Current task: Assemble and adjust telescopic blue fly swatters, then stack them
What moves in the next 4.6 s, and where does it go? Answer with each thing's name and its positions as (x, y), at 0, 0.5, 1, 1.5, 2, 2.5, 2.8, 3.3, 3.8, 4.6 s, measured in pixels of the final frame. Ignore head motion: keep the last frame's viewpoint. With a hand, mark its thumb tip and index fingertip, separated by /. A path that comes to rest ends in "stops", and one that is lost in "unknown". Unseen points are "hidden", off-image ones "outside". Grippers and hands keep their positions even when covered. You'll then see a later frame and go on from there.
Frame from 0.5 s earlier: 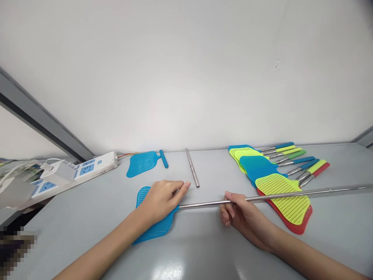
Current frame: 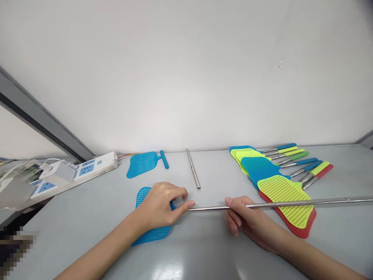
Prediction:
extended blue telescopic fly swatter: (216, 208) (219, 206) (222, 213) (224, 217) (225, 211) (231, 204) (232, 205) (229, 205) (229, 206) (225, 214)
left hand: (191, 202)/(182, 206) (200, 216)/(185, 221) (206, 222)/(191, 229) (208, 225)/(192, 232) (207, 220)/(192, 225) (207, 212)/(199, 222) (208, 214)/(201, 224) (209, 215)/(200, 225) (210, 216)/(201, 226) (211, 219)/(203, 228)
right hand: (227, 199)/(241, 225) (232, 192)/(248, 220) (233, 194)/(251, 229) (233, 195)/(247, 244) (232, 195)/(253, 227) (253, 183)/(265, 207) (251, 183)/(262, 208) (242, 185)/(253, 209) unknown

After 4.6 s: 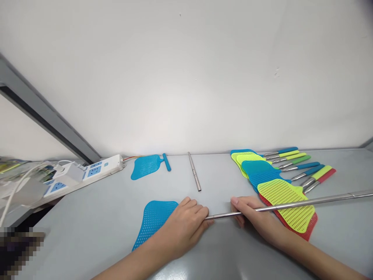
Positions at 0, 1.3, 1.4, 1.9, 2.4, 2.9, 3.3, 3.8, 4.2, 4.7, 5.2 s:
extended blue telescopic fly swatter: (225, 215) (225, 214) (226, 213) (226, 215) (223, 216) (224, 215) (225, 214) (226, 213) (224, 202) (226, 212) (224, 214)
left hand: (211, 220)/(204, 228) (214, 221)/(213, 226) (214, 221)/(214, 225) (213, 218)/(209, 230) (210, 213)/(203, 227) (211, 214)/(203, 230) (212, 218)/(219, 218) (211, 219)/(221, 208) (201, 202)/(195, 214) (205, 209)/(195, 226) (207, 213)/(199, 230)
right hand: (231, 197)/(244, 224) (231, 198)/(241, 224) (231, 198)/(241, 224) (230, 199)/(241, 223) (229, 200)/(241, 225) (229, 198)/(241, 223) (229, 199)/(241, 223) (230, 196)/(244, 222) (235, 189)/(249, 216) (233, 197)/(246, 228) (231, 200)/(243, 232)

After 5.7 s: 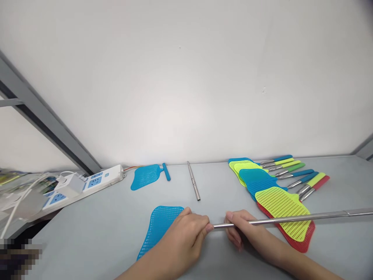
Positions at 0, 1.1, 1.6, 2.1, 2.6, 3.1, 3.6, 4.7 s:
extended blue telescopic fly swatter: (224, 226) (227, 213) (230, 212) (229, 216) (229, 218) (233, 223) (232, 224) (229, 222)
left hand: (211, 224)/(203, 242) (195, 205)/(197, 193) (184, 190)/(183, 187) (184, 191)/(180, 194) (184, 193)/(180, 191) (188, 202)/(186, 198) (188, 202)/(186, 196) (203, 223)/(204, 201)
right hand: (226, 211)/(240, 242) (235, 205)/(251, 226) (236, 203)/(250, 229) (235, 206)/(244, 237) (236, 204)/(244, 240) (233, 207)/(240, 247) (232, 208)/(238, 246) (228, 209)/(237, 244)

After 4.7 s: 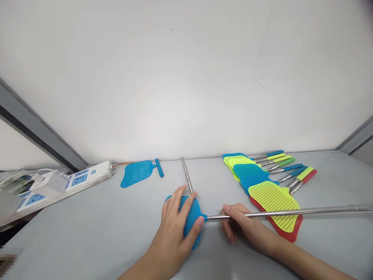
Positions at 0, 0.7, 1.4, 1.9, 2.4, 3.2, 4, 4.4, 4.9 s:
extended blue telescopic fly swatter: (223, 217) (219, 218) (220, 213) (222, 207) (221, 205) (219, 205) (216, 203) (214, 205) (213, 207)
left hand: (196, 219)/(198, 196) (199, 223)/(208, 220) (195, 217)/(200, 218) (192, 213)/(196, 214) (192, 210)/(194, 213) (193, 215)/(197, 215) (184, 210)/(187, 217) (184, 210)/(182, 223) (182, 211)/(181, 222)
right hand: (222, 204)/(231, 238) (219, 207)/(232, 236) (232, 204)/(241, 229) (239, 194)/(254, 218) (251, 185)/(259, 207) (243, 187)/(250, 208) (245, 181)/(255, 202) (241, 184)/(251, 207) (240, 188)/(248, 213)

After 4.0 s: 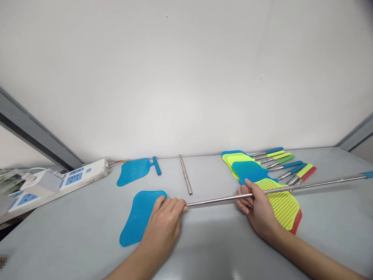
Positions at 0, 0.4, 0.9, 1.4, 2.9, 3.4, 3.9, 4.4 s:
extended blue telescopic fly swatter: (213, 201) (212, 203) (211, 205) (212, 209) (213, 216) (214, 212) (213, 209) (216, 205)
left hand: (180, 209)/(185, 216) (181, 209)/(179, 222) (179, 209)/(178, 221) (182, 211)/(176, 227) (188, 215)/(180, 232) (188, 213)/(182, 230) (190, 214)/(185, 229) (192, 216)/(193, 224)
right hand: (244, 179)/(254, 200) (239, 182)/(249, 205) (238, 186)/(246, 211) (235, 192)/(246, 215) (228, 201)/(238, 227) (227, 197)/(237, 224) (228, 191)/(241, 213) (246, 177)/(252, 201)

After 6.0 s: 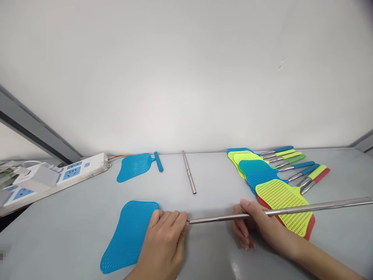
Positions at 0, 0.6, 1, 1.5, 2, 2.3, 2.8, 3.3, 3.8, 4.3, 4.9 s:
left hand: (185, 223)/(185, 236) (186, 225)/(185, 239) (188, 227)/(187, 242) (192, 227)/(196, 238) (182, 237)/(201, 225) (185, 236)/(201, 227) (190, 233)/(201, 230) (190, 232)/(200, 231) (191, 233)/(200, 233) (193, 232)/(200, 235) (192, 226)/(195, 237)
right hand: (240, 199)/(246, 235) (237, 203)/(247, 238) (235, 208)/(244, 243) (235, 199)/(245, 236) (232, 201)/(243, 236) (233, 201)/(244, 236) (233, 202)/(244, 236) (233, 203)/(245, 238) (233, 203)/(245, 238) (232, 203)/(244, 237) (234, 203)/(245, 235)

